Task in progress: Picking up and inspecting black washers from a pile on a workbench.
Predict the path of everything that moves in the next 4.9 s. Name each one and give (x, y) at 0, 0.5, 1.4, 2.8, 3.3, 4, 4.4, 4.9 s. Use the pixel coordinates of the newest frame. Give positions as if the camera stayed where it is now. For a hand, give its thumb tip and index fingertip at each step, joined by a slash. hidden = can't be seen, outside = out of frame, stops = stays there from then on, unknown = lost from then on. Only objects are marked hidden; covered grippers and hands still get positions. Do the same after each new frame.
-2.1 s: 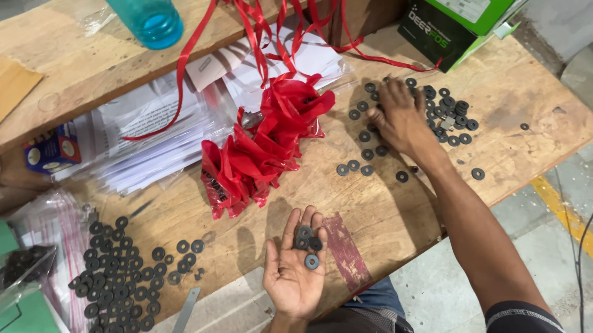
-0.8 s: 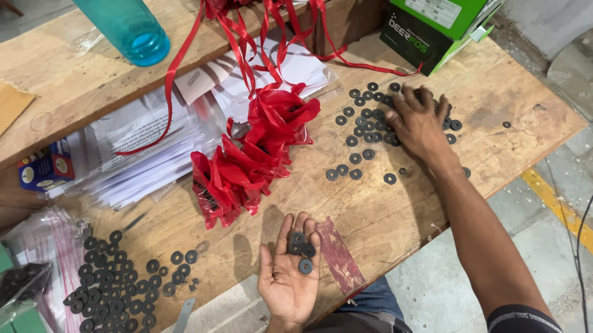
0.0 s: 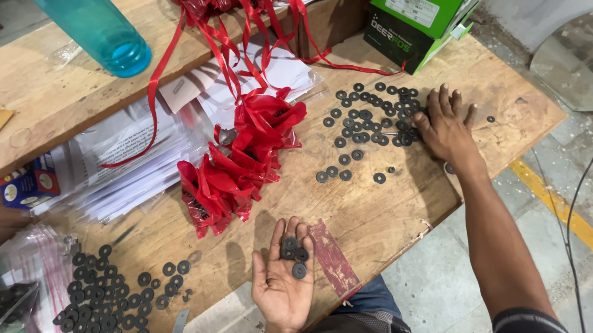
black washer: (322, 177) (322, 177) (322, 177) (319, 182) (312, 205) (283, 246) (288, 246) (290, 248)
left hand: (254, 252)/(282, 223) (253, 252)/(282, 223) (253, 255)/(281, 225) (250, 255)/(283, 223) (247, 258)/(276, 225) (245, 261)/(275, 225) (249, 258)/(281, 225) (250, 259)/(283, 226)
right hand: (415, 116)/(433, 92) (396, 154)/(412, 122) (398, 111)/(409, 90) (326, 188)/(318, 177) (322, 208)/(318, 196) (329, 219)/(322, 208) (370, 181)/(366, 170) (346, 149)/(338, 138)

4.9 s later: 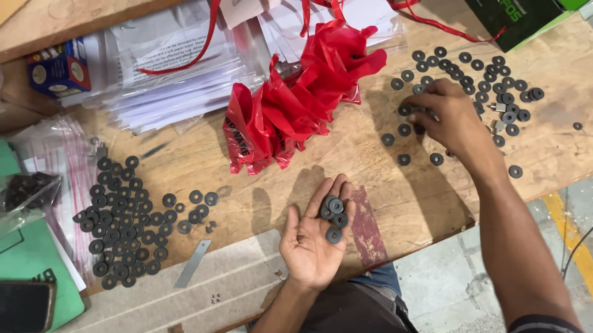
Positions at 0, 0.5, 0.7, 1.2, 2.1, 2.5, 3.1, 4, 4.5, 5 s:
black washer: (405, 109) (388, 141) (364, 185) hidden hidden hidden hidden hidden hidden hidden
black washer: hidden hidden hidden hidden (412, 139) (345, 205) (330, 201) hidden hidden hidden
right hand: (415, 115)/(409, 100) (398, 140)/(397, 131) (374, 193)/(372, 184) (421, 166)/(421, 160) (415, 143)/(417, 133) (370, 195)/(357, 183) (366, 197)/(357, 179) (342, 208)/(337, 182) (340, 207)/(335, 181) (340, 208)/(332, 181)

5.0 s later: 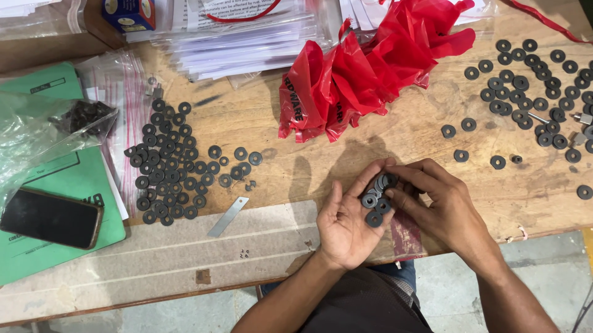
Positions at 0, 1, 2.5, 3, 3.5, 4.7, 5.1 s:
black washer: hidden hidden hidden (514, 110) (536, 101) (390, 186) hidden
right hand: (390, 198)/(389, 168) (396, 194)/(384, 171) (413, 191)/(407, 162) (525, 122)/(526, 103) (541, 103)/(541, 94) (414, 182)/(404, 170) (484, 80)/(486, 62)

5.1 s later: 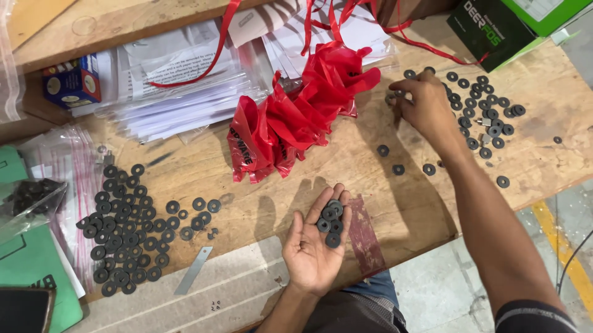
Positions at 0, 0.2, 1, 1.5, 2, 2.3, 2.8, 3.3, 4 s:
black washer: (391, 98) (394, 103) (328, 223) hidden hidden hidden hidden hidden hidden
black washer: hidden hidden hidden (398, 103) (338, 210) (338, 208) (339, 209) hidden hidden
black washer: hidden hidden hidden hidden hidden (442, 125) (454, 119) (398, 173) (336, 214)
right hand: (394, 104)/(392, 90) (393, 107)/(394, 89) (390, 112)/(386, 100) (396, 103)/(404, 97) (359, 189)/(352, 180) (446, 136)/(443, 124) (454, 123)/(456, 122) (414, 167)/(405, 170) (447, 147)/(448, 137)

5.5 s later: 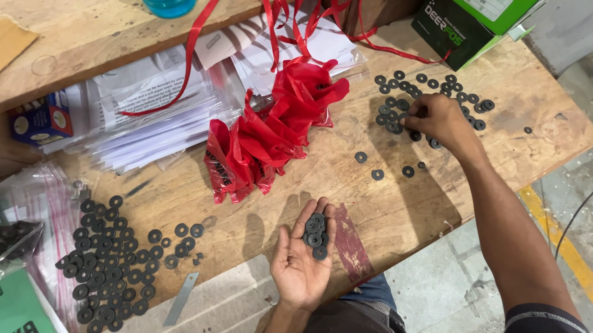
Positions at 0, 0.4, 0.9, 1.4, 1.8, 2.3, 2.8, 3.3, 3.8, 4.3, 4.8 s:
black washer: (404, 120) (375, 175) (333, 221) hidden hidden hidden hidden hidden hidden hidden hidden
black washer: (415, 135) (415, 135) (415, 135) (415, 135) (415, 135) (415, 132) (410, 135) (395, 151) (356, 193) (319, 218) hidden
right hand: (405, 122)/(411, 119) (387, 171)/(389, 172) (352, 235)/(346, 226) (364, 236)/(357, 220) (433, 144)/(429, 134) (416, 127)/(417, 119) (411, 134)/(417, 138) (408, 150)/(403, 144) (371, 192)/(360, 183) (344, 229)/(333, 216) (338, 253)/(342, 245)

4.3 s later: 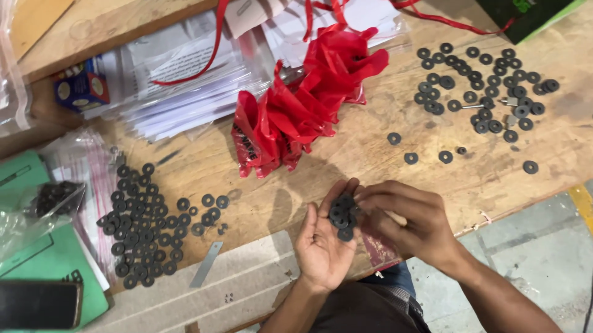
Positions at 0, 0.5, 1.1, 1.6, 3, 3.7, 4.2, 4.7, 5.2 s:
black washer: hidden hidden (500, 126) (496, 127) (482, 119) (394, 173) (341, 206) hidden hidden
left hand: (309, 204)/(342, 182) (310, 207)/(345, 184) (320, 204)/(347, 184) (319, 201)/(348, 182) (317, 201)/(347, 182) (319, 200)/(349, 181) (312, 203)/(338, 181) stops
right hand: (372, 216)/(362, 201) (363, 239)/(369, 232) (507, 146)/(510, 129) (487, 133)/(495, 124) (488, 113)/(501, 116) (412, 168)/(406, 159) (365, 190)/(359, 176) (514, 134)/(518, 121) (471, 129)/(479, 120)

